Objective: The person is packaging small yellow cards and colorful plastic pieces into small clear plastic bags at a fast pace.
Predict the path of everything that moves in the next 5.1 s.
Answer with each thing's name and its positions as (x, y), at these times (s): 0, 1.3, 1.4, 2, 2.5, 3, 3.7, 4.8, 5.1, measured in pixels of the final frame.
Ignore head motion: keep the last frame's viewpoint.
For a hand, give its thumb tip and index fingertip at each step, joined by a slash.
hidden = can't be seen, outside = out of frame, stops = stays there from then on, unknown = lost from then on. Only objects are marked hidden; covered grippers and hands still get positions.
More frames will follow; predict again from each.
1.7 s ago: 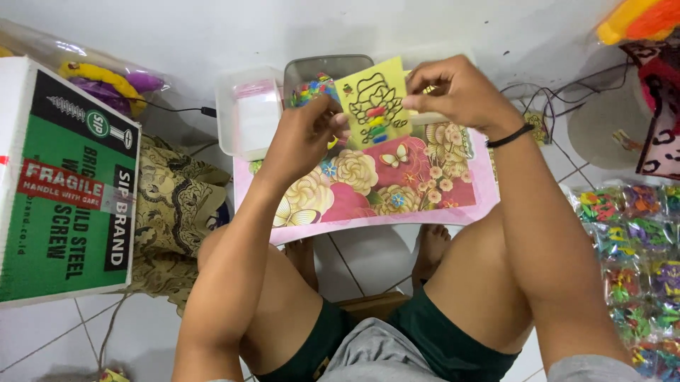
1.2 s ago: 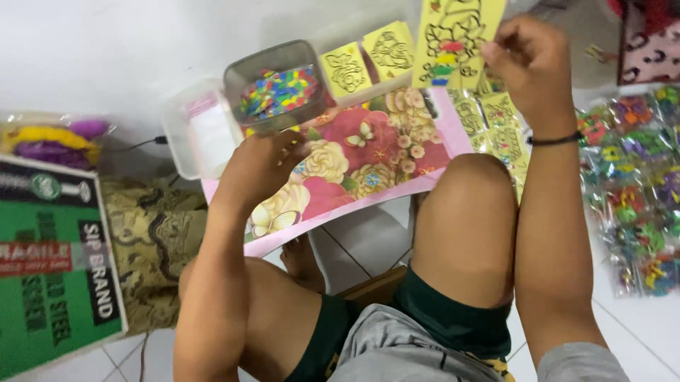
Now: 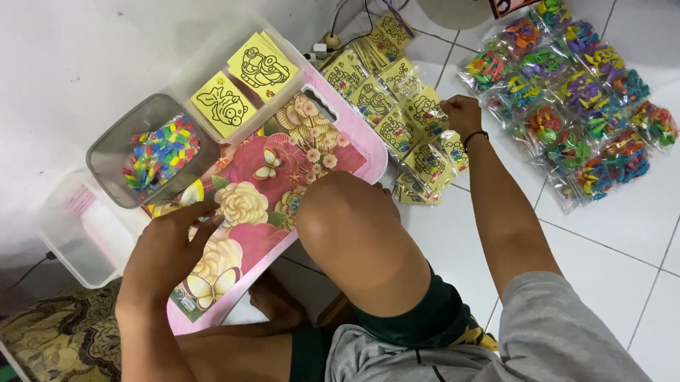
bagged yellow picture card with colorful pieces: (427, 112) (414, 129) (414, 129) (361, 126) (341, 141) (336, 150) (403, 71) (395, 82) hidden
left hand: (215, 223)/(214, 207) (220, 218)/(222, 205) (220, 218)/(223, 205) (243, 193)/(250, 168) (304, 166)/(298, 125) (305, 151)/(300, 149) (247, 148)/(231, 122) (215, 162)/(215, 158) (181, 210)/(181, 192)
right hand: (443, 104)/(442, 109) (427, 126)/(421, 102) (426, 126)/(422, 103) (368, 119)/(368, 89) (354, 137)/(352, 110) (345, 156)/(355, 141) (415, 72)/(426, 51) (403, 50)/(397, 39) (305, 44)/(293, 41)

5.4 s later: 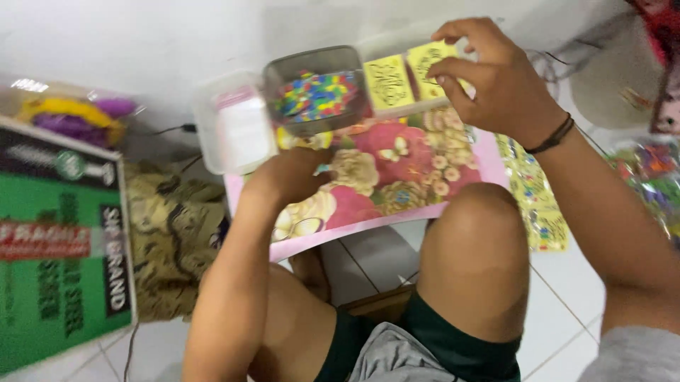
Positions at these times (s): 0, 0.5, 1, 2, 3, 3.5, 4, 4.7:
small clear plastic bag: hidden (206, 131) (226, 122) (200, 53) (311, 113) (322, 94) (328, 104) (332, 115)
left hand: (325, 178)/(329, 160) (305, 195)/(292, 194) (289, 195)/(285, 196) (302, 149)/(298, 114) (330, 128)/(324, 128) (319, 117)/(324, 110) (328, 125)/(330, 118) (332, 139)/(325, 139)
right hand: (447, 78)/(436, 77) (268, 120)/(251, 115) (248, 155)/(248, 137) (256, 64)/(246, 61) (337, 106)/(336, 111) (351, 75)/(349, 74) (343, 97)/(348, 89) (346, 123)/(336, 104)

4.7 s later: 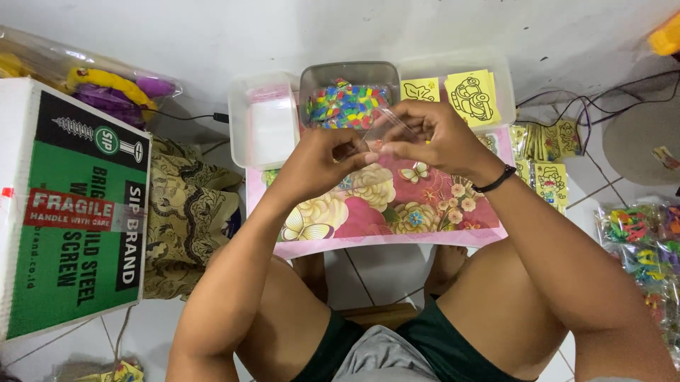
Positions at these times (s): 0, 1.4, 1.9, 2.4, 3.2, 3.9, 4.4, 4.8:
small clear plastic bag: (377, 140) (385, 149) (386, 150) (385, 148) (376, 148) (378, 151) stops
yellow card with car drawing: (471, 98) (464, 91) (462, 97) (475, 59) (441, 70) (418, 93) (417, 103) (405, 119)
left hand: (370, 161)/(363, 158) (365, 156)/(358, 155) (364, 156)/(358, 154) (363, 155)/(357, 154) (367, 153)/(349, 157) (368, 146)/(356, 154) (366, 146)/(358, 152) (369, 152)/(353, 158)
right hand: (387, 148)/(380, 127) (457, 121)/(447, 107) (468, 112)/(461, 102) (512, 77)/(498, 49) (456, 106)/(485, 32) (440, 119)/(440, 80) (442, 121)/(436, 95) (426, 127)/(421, 109)

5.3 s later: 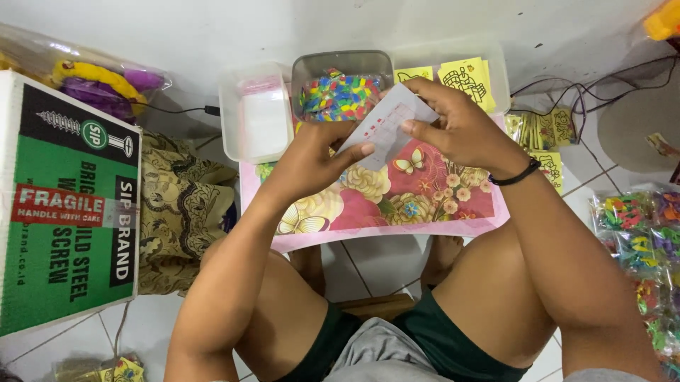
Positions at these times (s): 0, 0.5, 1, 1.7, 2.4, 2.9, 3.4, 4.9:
small clear plastic bag: (377, 143) (383, 143) (376, 139) (377, 149) (366, 156) (376, 116) (364, 94) (314, 66)
yellow card with car drawing: (387, 127) (393, 132) (385, 129) (373, 149) (356, 166) (361, 121) (343, 100) (297, 74)
left hand: (369, 148)/(346, 161) (336, 104)/(349, 105) (361, 134)/(349, 134) (362, 140)/(355, 133) (360, 132)/(352, 128) (334, 103)/(338, 95) (332, 105)/(333, 97) (285, 83)/(280, 63)
right hand: (411, 126)/(392, 105) (445, 133)/(410, 138) (425, 102)/(410, 71) (410, 126)/(400, 112) (404, 132)/(384, 132) (418, 104)/(413, 88) (430, 79)/(429, 83) (340, 104)/(345, 84)

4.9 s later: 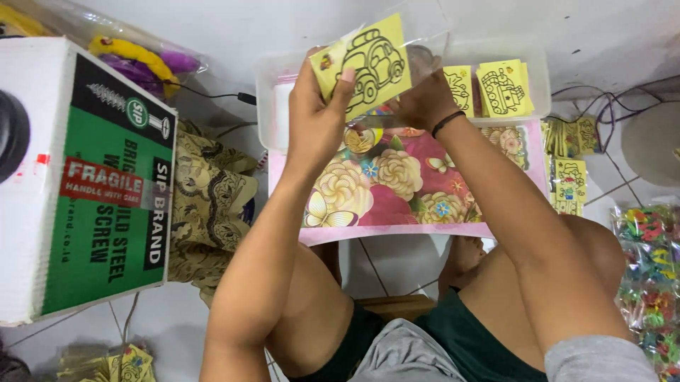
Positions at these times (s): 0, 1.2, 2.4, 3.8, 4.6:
small clear plastic bag: (380, 59) (403, 82) (440, 110) (438, 134) (442, 133)
yellow card with car drawing: (362, 67) (385, 87) (416, 115) (424, 134) (426, 134)
strip of colorful plastic pieces: hidden (454, 73) (475, 99) (425, 117) (421, 117)
left hand: (350, 74)/(345, 54) (374, 85)/(372, 73) (400, 112)/(404, 99) (401, 130)/(407, 123) (404, 125)/(408, 133)
right hand: (378, 102)/(384, 81) (469, 75)/(472, 54) (492, 99)/(506, 69) (438, 123)/(455, 126) (451, 120)/(455, 115)

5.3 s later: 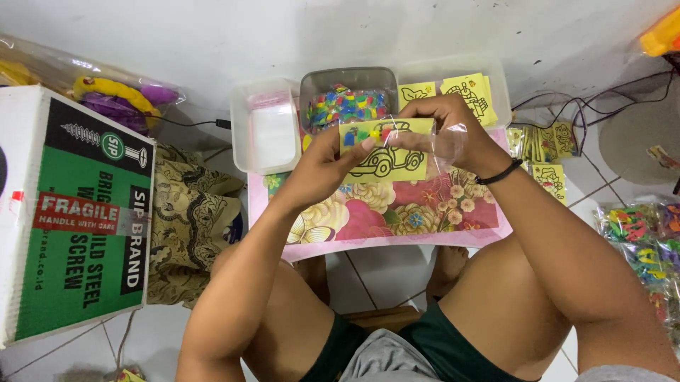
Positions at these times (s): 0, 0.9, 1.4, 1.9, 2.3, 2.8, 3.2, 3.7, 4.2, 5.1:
small clear plastic bag: (398, 149) (385, 132) (345, 110) (338, 114) (342, 117) (348, 115) (351, 117) (358, 117) (361, 118) (369, 118)
yellow card with car drawing: (385, 151) (367, 136) (330, 117) (318, 119) (325, 122) (329, 121) (333, 121) (336, 122) (339, 123) (357, 123)
strip of colorful plastic pieces: (368, 136) (351, 121) (311, 104) (298, 104) (305, 106) (310, 105) (312, 105) (316, 107) (321, 108) (338, 116)
left hand: (360, 146)/(372, 141) (338, 128)/(350, 130) (305, 110)/(317, 107) (290, 110)/(300, 96) (299, 111)/(309, 103) (303, 109)/(315, 102) (305, 109)/(317, 102) (309, 109)/(321, 93) (314, 110)/(326, 99) (354, 137)/(350, 119)
right hand: (396, 142)/(396, 135) (414, 108)/(415, 116) (417, 123)/(406, 119) (364, 166)/(343, 157) (352, 171)/(339, 165) (343, 164)/(336, 161) (356, 152)/(344, 146) (418, 111)/(412, 104) (449, 92)/(447, 84) (404, 122)/(418, 107)

